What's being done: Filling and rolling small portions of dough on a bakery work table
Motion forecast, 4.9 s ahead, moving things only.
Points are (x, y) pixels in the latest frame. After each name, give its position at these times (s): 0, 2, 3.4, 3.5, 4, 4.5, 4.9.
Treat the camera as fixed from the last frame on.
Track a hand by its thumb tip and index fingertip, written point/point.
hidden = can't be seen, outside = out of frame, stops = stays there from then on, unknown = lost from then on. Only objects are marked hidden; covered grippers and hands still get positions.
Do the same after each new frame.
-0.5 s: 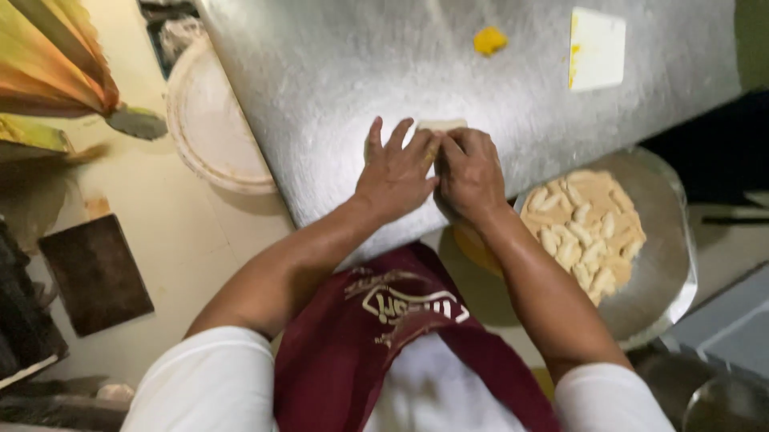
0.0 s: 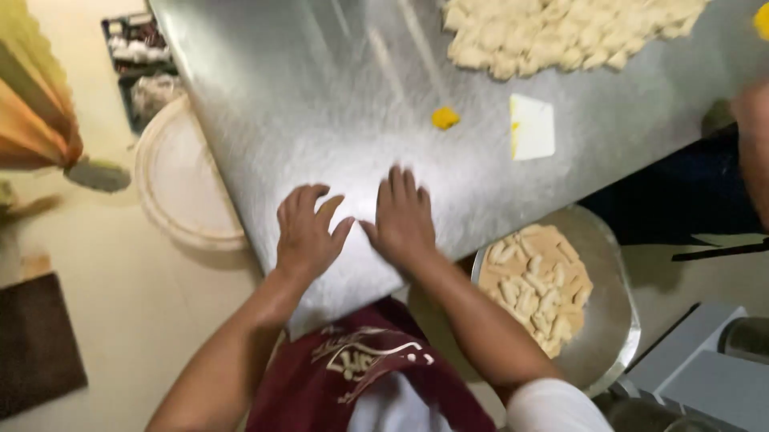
small pale dough portion: hidden hidden (427, 154) (432, 157) (445, 148) (443, 126) (455, 162)
yellow filling piece: (445, 118) (445, 118) (480, 125) (448, 139) (444, 154) hidden hidden
left hand: (351, 220)/(341, 199) (350, 188)/(340, 169) (417, 143)/(420, 146) (428, 135)/(432, 142) (457, 143)/(444, 133) (442, 135)/(430, 107) (453, 166)/(450, 152)
right hand: (360, 224)/(384, 182) (490, 183)/(488, 170) (484, 126)/(485, 105) (461, 136)/(460, 119) (469, 159)/(468, 149) (456, 155)/(458, 115) (464, 166)/(462, 155)

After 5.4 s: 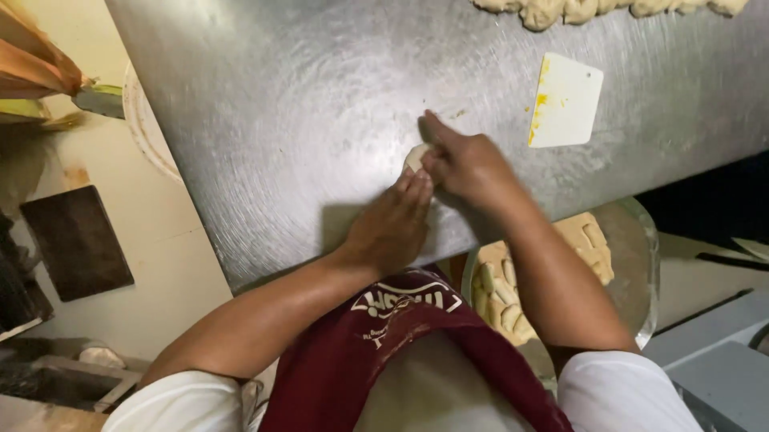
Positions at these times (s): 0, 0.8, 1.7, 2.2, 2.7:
small pale dough portion: (419, 160) (417, 168) (428, 182) (414, 181) (421, 180)
left hand: (425, 215)/(428, 180) (385, 228)/(402, 194) (414, 200)/(414, 181) (404, 193)/(414, 166) (393, 233)/(408, 192)
right hand: (430, 159)/(426, 110) (404, 207)/(416, 196) (443, 198)/(442, 181) (431, 186)/(428, 168) (415, 217)/(408, 197)

